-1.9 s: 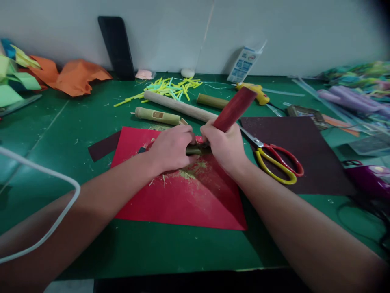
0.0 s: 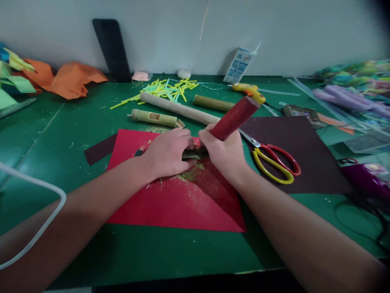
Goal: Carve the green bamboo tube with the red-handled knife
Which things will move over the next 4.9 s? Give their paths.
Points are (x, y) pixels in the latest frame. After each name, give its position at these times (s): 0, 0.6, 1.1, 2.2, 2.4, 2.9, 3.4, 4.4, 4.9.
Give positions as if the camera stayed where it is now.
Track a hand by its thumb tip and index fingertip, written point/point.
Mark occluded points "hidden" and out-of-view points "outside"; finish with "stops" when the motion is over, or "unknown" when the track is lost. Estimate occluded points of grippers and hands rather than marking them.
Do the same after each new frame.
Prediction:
red-handled carving knife: (229, 123) (230, 124) (228, 126) (229, 127) (232, 127) (236, 127) (235, 128) (233, 124) (228, 126)

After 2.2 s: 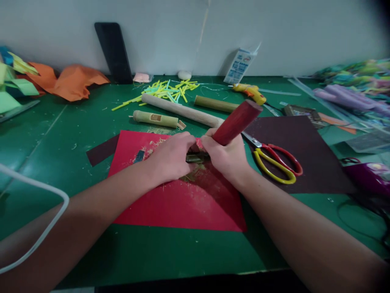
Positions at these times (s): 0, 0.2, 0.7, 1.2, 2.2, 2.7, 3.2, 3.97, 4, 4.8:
red-handled carving knife: (230, 127) (233, 127) (237, 127) (236, 128) (234, 125) (230, 127) (229, 124) (235, 123) (234, 124) (244, 133)
green bamboo tube: (192, 158) (191, 158) (192, 156) (192, 156) (191, 155) (190, 153) (189, 152) (190, 152) (190, 152) (182, 144)
left hand: (193, 163)/(194, 156) (193, 163)/(193, 155) (194, 160)/(194, 154) (195, 159)/(192, 153) (195, 158)/(193, 153) (195, 159)/(194, 154) (194, 158)/(194, 153) (195, 158)/(193, 153) (195, 158)/(194, 153) (200, 148)/(190, 140)
right hand: (206, 142)/(211, 149) (207, 140)/(213, 149) (206, 139)/(213, 148) (206, 137)/(211, 145) (205, 137)/(210, 145) (202, 143)/(209, 150) (204, 140)/(211, 149) (204, 134)/(211, 145) (203, 136)/(210, 146) (204, 130)/(207, 142)

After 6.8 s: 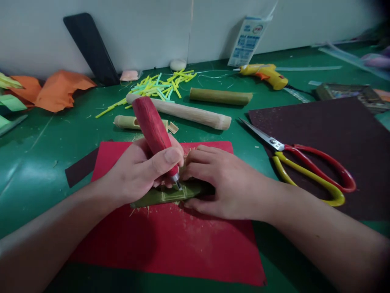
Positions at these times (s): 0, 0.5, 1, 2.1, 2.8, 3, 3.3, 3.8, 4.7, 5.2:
red-handled carving knife: (155, 137) (161, 144) (154, 140) (149, 147) (144, 137) (148, 132) (152, 132) (163, 142) (155, 156) (150, 152)
green bamboo tube: (174, 193) (175, 195) (174, 195) (175, 196) (178, 187) (177, 188) (180, 189) (188, 187) (193, 183) (195, 185)
left hand: (193, 149)/(180, 168) (191, 164)/(187, 173) (191, 155)/(181, 169) (191, 168)/(185, 172) (187, 152)/(181, 167) (192, 145)/(179, 168) (203, 157)/(182, 171) (204, 178)/(183, 184) (205, 195)/(193, 183) (195, 180)/(185, 183)
right hand: (186, 200)/(183, 187) (191, 191)/(183, 183) (190, 195)/(183, 186) (193, 191)/(186, 185) (191, 190)/(186, 180) (189, 190)/(183, 182) (191, 194)/(183, 183) (189, 194)/(185, 183) (188, 195)/(187, 182) (189, 194)/(190, 184)

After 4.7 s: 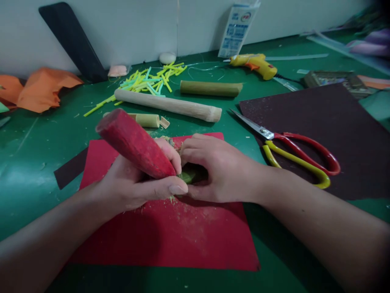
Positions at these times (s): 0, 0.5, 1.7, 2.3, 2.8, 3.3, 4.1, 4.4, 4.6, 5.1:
red-handled carving knife: (141, 150) (137, 147) (140, 126) (134, 131) (146, 132) (156, 152) (269, 138) (282, 137) (263, 141) (268, 135)
green bamboo tube: (186, 176) (187, 178) (174, 184) (176, 188) (176, 188) (176, 188) (185, 177) (186, 171) stops
left hand: (193, 186)/(182, 175) (185, 172)/(175, 176) (191, 152)/(175, 168) (198, 154)/(185, 132) (189, 150)/(179, 135) (192, 165)/(174, 146) (171, 182)/(169, 180) (176, 178)/(177, 175) (182, 175)/(182, 168) (183, 177)/(179, 174)
right hand: (181, 188)/(180, 176) (182, 187)/(183, 177) (178, 191)/(182, 173) (178, 176)/(180, 162) (188, 161)/(184, 159) (183, 168)/(178, 157) (194, 138)/(197, 153) (191, 142)/(200, 153) (178, 151)/(198, 158) (197, 149)/(205, 158)

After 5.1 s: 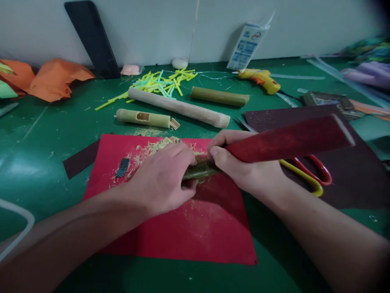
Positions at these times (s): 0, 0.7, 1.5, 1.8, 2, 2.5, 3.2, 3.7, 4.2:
red-handled carving knife: (277, 144) (272, 146) (274, 140) (267, 137) (268, 138) (279, 135) (276, 142) (272, 140) (269, 139)
left hand: (190, 176)/(188, 173) (204, 175)/(194, 167) (201, 175)/(193, 167) (201, 175)/(194, 167) (202, 175)/(194, 167) (200, 174)/(196, 164) (200, 170)/(197, 164) (199, 171)/(195, 165) (201, 170)/(193, 166)
right hand: (209, 151)/(216, 160) (206, 152)/(215, 165) (209, 148)/(219, 161) (208, 149)/(216, 161) (209, 151)/(217, 161) (215, 146)/(222, 160) (210, 145)/(221, 162) (210, 149)/(218, 162) (212, 156)/(223, 171)

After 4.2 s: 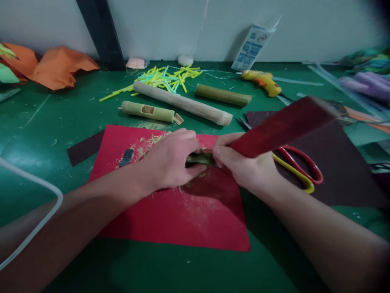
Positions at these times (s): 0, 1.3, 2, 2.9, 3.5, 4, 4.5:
red-handled carving knife: (271, 134) (279, 133) (294, 142) (272, 111) (265, 118) (265, 126) (271, 127)
right hand: (215, 150)/(225, 164) (213, 135)/(220, 149) (223, 126)/(219, 123) (212, 127)/(225, 138) (214, 132)/(225, 144) (214, 138)/(224, 146) (216, 137)/(225, 154)

